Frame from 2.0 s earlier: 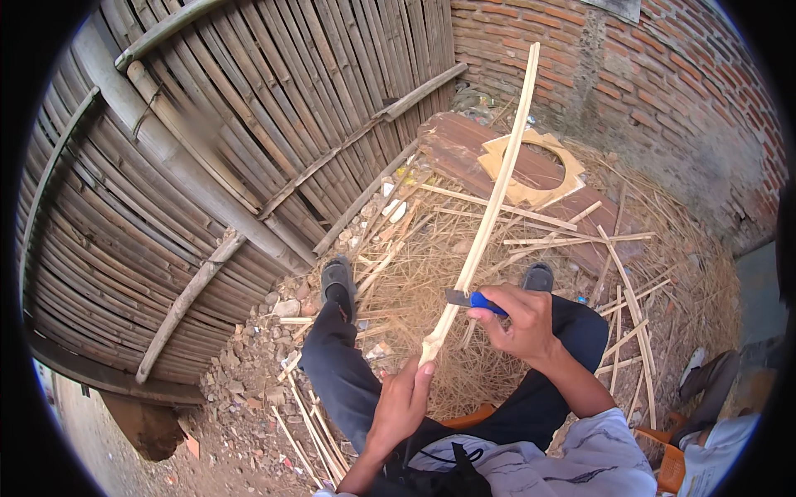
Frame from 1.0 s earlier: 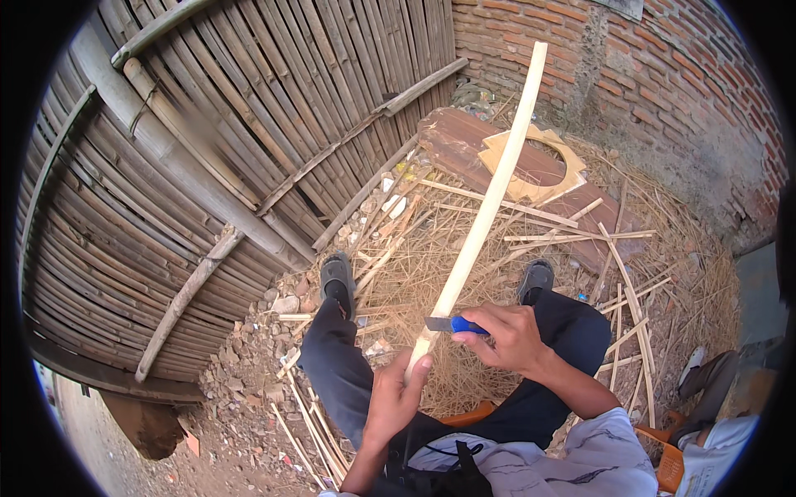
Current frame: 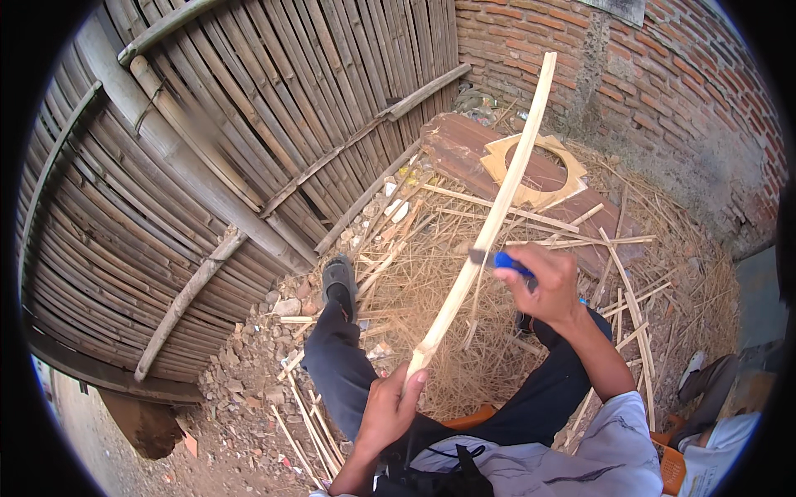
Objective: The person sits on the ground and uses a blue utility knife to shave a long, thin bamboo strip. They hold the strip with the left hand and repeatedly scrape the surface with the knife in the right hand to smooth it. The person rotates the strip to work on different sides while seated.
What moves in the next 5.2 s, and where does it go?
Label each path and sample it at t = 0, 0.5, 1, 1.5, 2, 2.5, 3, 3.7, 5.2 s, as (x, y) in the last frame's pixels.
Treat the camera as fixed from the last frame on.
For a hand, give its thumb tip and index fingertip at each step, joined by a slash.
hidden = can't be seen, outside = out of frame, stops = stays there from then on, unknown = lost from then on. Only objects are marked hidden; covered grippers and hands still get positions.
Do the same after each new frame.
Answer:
long thin bamboo strip: (474, 263) (460, 272) (484, 281) (483, 286) (480, 286) (485, 285) (501, 271) (491, 238) (489, 237)
blue utility knife: (502, 260) (523, 232) (522, 249) (520, 251) (516, 251) (523, 251) (550, 236) (468, 322) (462, 328)
left hand: (423, 373)/(420, 376) (414, 379)/(407, 384) outside/(311, 466) unknown
right hand: (497, 263)/(509, 247) (514, 236)/(502, 239) (497, 251)/(486, 261) (494, 256)/(487, 261) (491, 257)/(483, 263) (497, 256)/(489, 262) (527, 236)/(515, 240) (464, 336)/(473, 314) (456, 343)/(465, 320)

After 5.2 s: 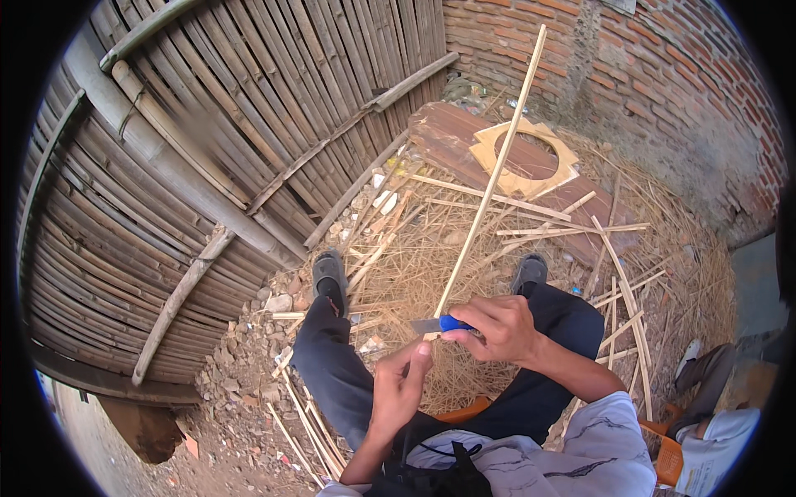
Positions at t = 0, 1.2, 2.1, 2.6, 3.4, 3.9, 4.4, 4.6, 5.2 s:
long thin bamboo strip: (475, 229) (471, 229) (464, 253) (480, 255) (492, 252) (480, 238) (474, 218) (474, 221) (472, 233)
blue utility knife: (449, 323) (448, 324) (488, 278) (491, 281) (507, 270) (471, 309) (457, 325) (456, 324) (488, 293)
left hand: (424, 345)/(428, 366) (419, 345)/(438, 350) (406, 354)/(430, 368) (430, 327)/(448, 325) (450, 340)/(450, 320) (438, 349)/(438, 334) (438, 342)/(442, 333) (437, 342)/(442, 334) (423, 350)/(439, 364)
right hand: (444, 338)/(452, 315) (446, 336)/(453, 317) (472, 288)/(477, 277) (464, 292)/(465, 291) (474, 290)/(468, 267) (462, 324)/(471, 300) (451, 341)/(459, 315) (451, 339)/(460, 315) (475, 305)/(488, 284)

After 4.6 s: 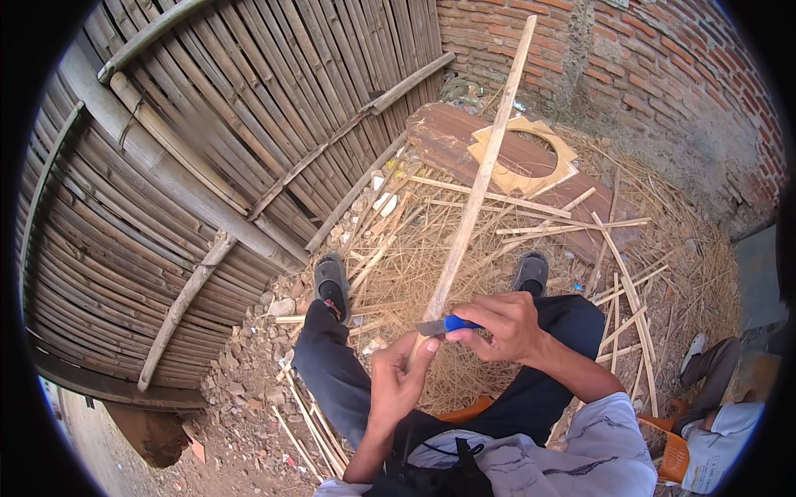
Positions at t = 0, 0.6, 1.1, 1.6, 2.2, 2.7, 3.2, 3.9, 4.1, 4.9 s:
long thin bamboo strip: (469, 220) (468, 232) (472, 224) (476, 240) (469, 227) (470, 229) (479, 245) (451, 258) (466, 267) (475, 263)
blue utility knife: (453, 323) (484, 292) (448, 324) (493, 265) (449, 321) (447, 329) (493, 264) (493, 260) (498, 253) (502, 255)
left hand: (434, 341)/(440, 334) (422, 349)/(438, 364) (426, 342)/(435, 359) (420, 354)/(422, 384) (415, 345)/(426, 378) (426, 344)/(431, 361) (425, 355)/(427, 383) (417, 347)/(430, 379) (425, 352)/(439, 376) unknown
right hand: (448, 338)/(457, 314) (471, 304)/(484, 283) (445, 339)/(451, 315) (479, 280)/(492, 263) (446, 335)/(453, 313) (444, 343)/(449, 320) (483, 276)/(495, 262) (470, 269)/(466, 252) (473, 267)/(471, 255) (472, 268)/(494, 223)

